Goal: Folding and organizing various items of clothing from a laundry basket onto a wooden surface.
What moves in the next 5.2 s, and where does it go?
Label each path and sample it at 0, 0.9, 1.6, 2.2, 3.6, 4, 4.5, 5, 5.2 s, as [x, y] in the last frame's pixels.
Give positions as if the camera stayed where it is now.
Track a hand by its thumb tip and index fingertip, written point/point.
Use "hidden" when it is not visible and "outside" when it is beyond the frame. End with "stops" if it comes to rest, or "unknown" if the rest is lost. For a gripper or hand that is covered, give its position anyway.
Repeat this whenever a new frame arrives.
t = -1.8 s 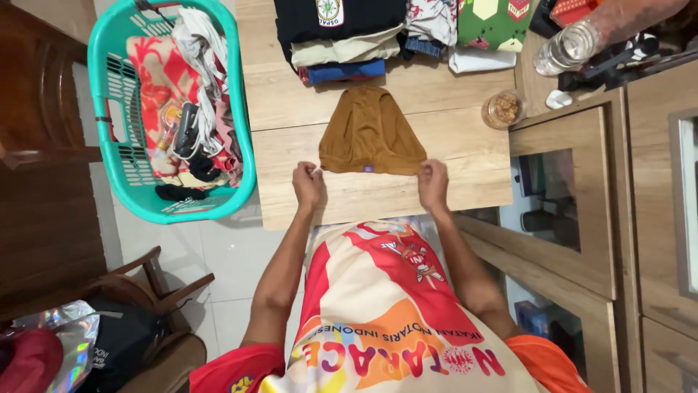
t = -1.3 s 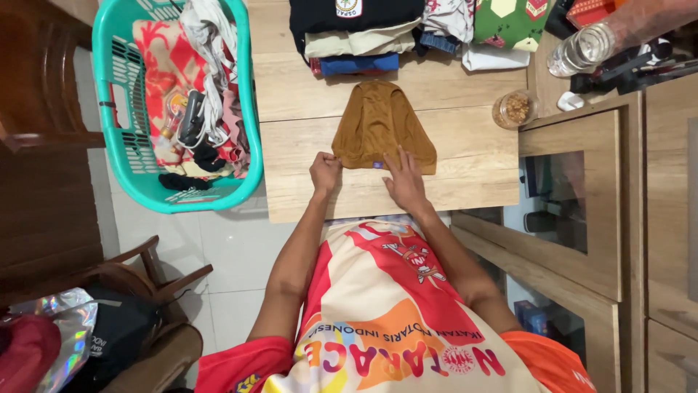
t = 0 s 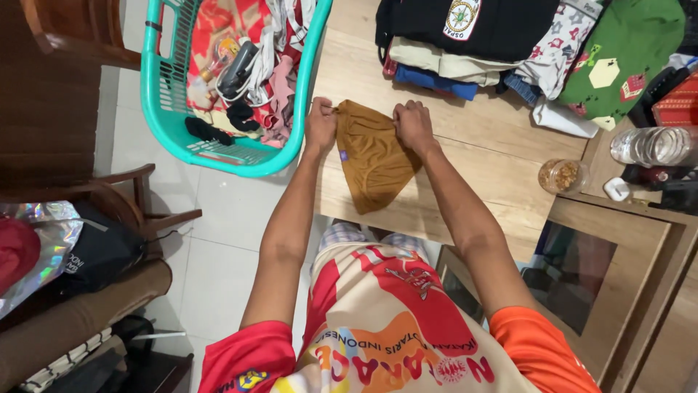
brown underwear: [374, 155] [374, 166] [379, 167] [381, 155] [419, 170] [416, 171] [454, 163] [628, 59] [610, 38]
left hand: [333, 112]/[330, 104] [342, 182]/[346, 172] [351, 210]/[357, 201] [336, 144]/[336, 143] [405, 170]/[397, 175] [413, 174]/[403, 160] [447, 163]/[443, 161] [613, 77]/[621, 40] [592, 73]/[617, 43]
right hand: [396, 121]/[396, 118] [408, 162]/[404, 153] [399, 188]/[400, 183] [400, 165]/[402, 155] [400, 197]/[413, 178] [416, 178]/[433, 178] [456, 169]/[464, 166] [622, 72]/[638, 73] [599, 59]/[612, 56]

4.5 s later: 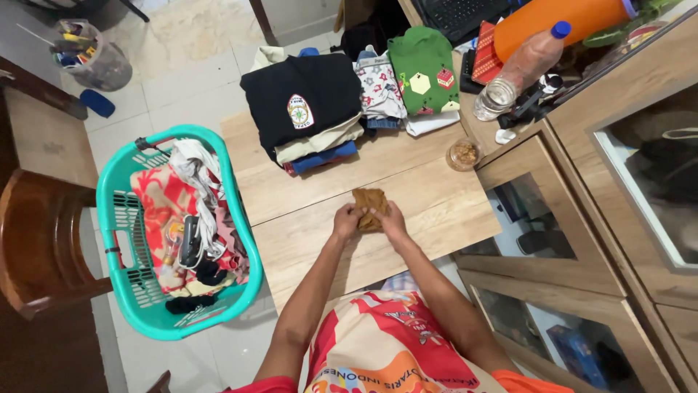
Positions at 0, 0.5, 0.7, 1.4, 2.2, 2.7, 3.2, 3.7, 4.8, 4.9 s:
brown underwear: [370, 206] [404, 85] [391, 80] [386, 90] stops
black ankle sock: [209, 273] [209, 273] [209, 273] [209, 273] [209, 273] [209, 273] [209, 273] [223, 282] [199, 234] [214, 221]
left hand: [366, 209]/[364, 210] [405, 96]/[389, 78] [399, 100]/[395, 78] [391, 122]/[387, 101] [353, 239]/[345, 217] [293, 297]/[279, 282] [254, 303]/[242, 294] [207, 298]/[194, 293] [133, 246]/[135, 247] [138, 235]/[144, 233]
right hand: [371, 210]/[376, 204] [412, 89]/[423, 83] [400, 89]/[407, 82] [399, 112]/[392, 86] [368, 221]/[363, 199] [315, 273]/[308, 251] [275, 285]/[263, 269] [213, 299]/[206, 288] [181, 246]/[180, 241] [209, 229]/[218, 225]

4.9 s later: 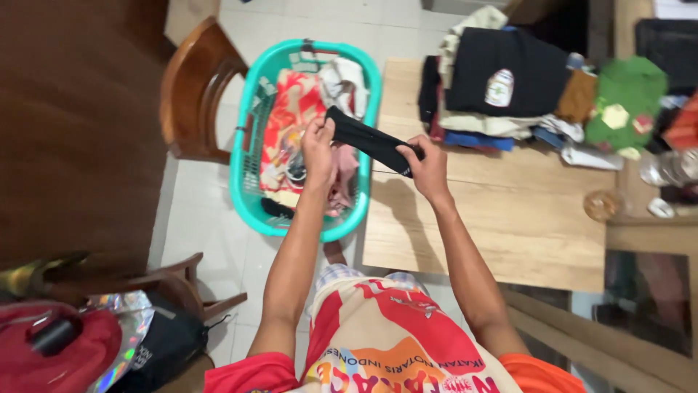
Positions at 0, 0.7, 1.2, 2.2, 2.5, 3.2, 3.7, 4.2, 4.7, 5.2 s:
black ankle sock: [371, 141] [478, 147] [491, 165] [491, 201] [485, 201] [489, 200] [503, 196] stops
black ankle sock: [276, 209] [276, 209] [276, 209] [276, 209] [276, 209] [276, 209] [276, 209] [276, 209] [276, 209] [292, 212]
left hand: [331, 120]/[335, 122] [494, 131]/[496, 123] [496, 156]/[501, 142] [492, 202]/[503, 183] [498, 221]/[506, 198] [495, 222]/[503, 196] [412, 216]/[410, 191] [328, 241]/[315, 223] [303, 232]/[293, 220] [280, 210]/[276, 201]
right hand: [399, 147]/[406, 147] [518, 202]/[528, 176] [552, 192]/[554, 188] [538, 209]/[556, 190] [508, 225]/[523, 200] [511, 224]/[520, 201] [440, 213]/[444, 186] [358, 231]/[355, 206] [333, 225]/[327, 206] [299, 216]/[298, 198]

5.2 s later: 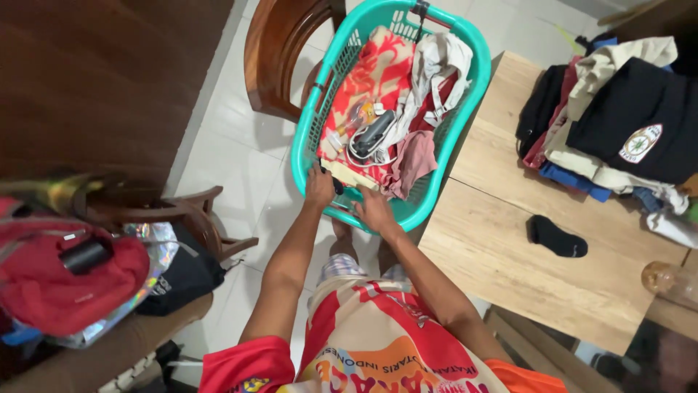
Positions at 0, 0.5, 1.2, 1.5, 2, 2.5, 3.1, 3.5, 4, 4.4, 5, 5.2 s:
black ankle sock: [336, 184] [336, 181] [426, 178] [501, 223] [590, 289] [591, 298] [576, 294] [554, 260] [563, 278] [548, 290] [561, 278] [567, 281]
left hand: [329, 183]/[327, 173] [334, 175]/[328, 170] [414, 173]/[420, 169] [487, 223]/[493, 199] [578, 289]/[580, 278] [608, 311]/[614, 296] [604, 307]/[603, 296] [583, 255]/[586, 250] [554, 261]/[565, 258] [545, 276]/[555, 274] [537, 284]/[536, 266] [544, 296]/[545, 268]
right hand: [354, 203]/[358, 184] [350, 192]/[358, 176] [431, 190]/[442, 176] [527, 233]/[526, 222] [634, 310]/[624, 304] [636, 321]/[659, 309] [636, 310]/[633, 295] [550, 288]/[560, 279] [600, 308]/[602, 301] [575, 313]/[577, 305] [614, 298]/[626, 288] [623, 296]/[636, 282]

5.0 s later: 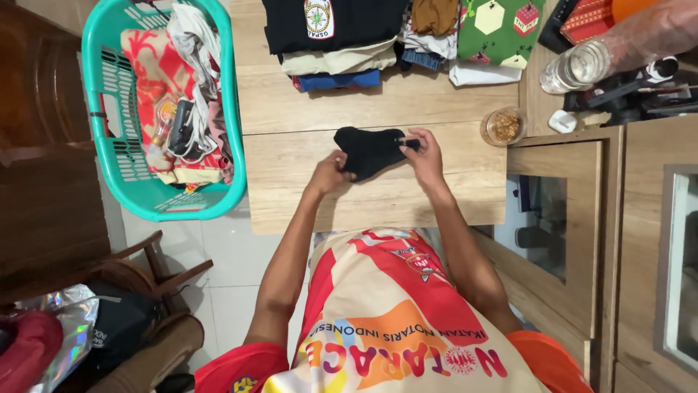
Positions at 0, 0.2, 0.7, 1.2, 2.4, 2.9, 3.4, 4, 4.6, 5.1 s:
black ankle sock: [376, 156] [374, 156] [372, 139] [366, 137] [369, 161] [364, 157] [366, 159] [359, 161] [380, 154] [461, 21]
left hand: [354, 174]/[347, 158] [364, 181]/[355, 156] [334, 145]/[339, 130] [337, 125]/[332, 137] [365, 155]/[356, 159] [361, 148]/[352, 139] [359, 156]/[352, 146] [354, 153]/[344, 142] [375, 156]/[367, 147] [447, 48]/[460, 6]
right hand: [401, 148]/[407, 132] [388, 142]/[390, 122] [401, 136]/[402, 127] [398, 130]/[397, 139] [374, 150]/[376, 134] [363, 184]/[365, 164] [366, 164]/[377, 154] [362, 160]/[380, 148] [382, 155]/[389, 156] [463, 22]/[467, 29]

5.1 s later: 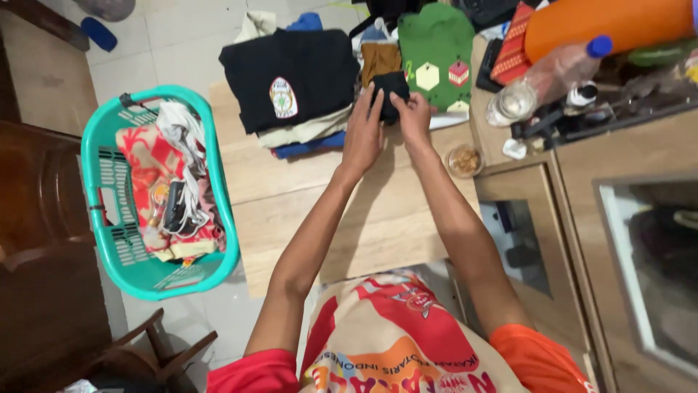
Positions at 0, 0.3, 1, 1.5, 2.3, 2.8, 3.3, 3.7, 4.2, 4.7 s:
black ankle sock: [390, 94] [388, 53] [390, 56] [392, 55] [374, 69] [373, 67] [366, 76] [325, 75] stops
folded black shirt with badge: [291, 79] [291, 79] [291, 79] [291, 79] [291, 79] [291, 79] [291, 79] [291, 79] [296, 78] [295, 64]
left hand: [378, 122]/[379, 89] [380, 91]/[381, 63] [383, 96]/[382, 70] [380, 98]/[382, 69] [375, 113]/[361, 90] [374, 114]/[367, 83] [364, 122]/[362, 95] [270, 107]/[253, 98] [265, 97]/[243, 92] [244, 88]/[236, 73]
right hand: [393, 94]/[399, 98] [386, 67]/[396, 74] [388, 69]/[401, 76] [390, 72]/[412, 57] [371, 98]/[373, 68] [371, 99]/[378, 62] [369, 106]/[382, 66] [330, 96]/[348, 64] [305, 91]/[323, 70] [299, 86]/[307, 65]

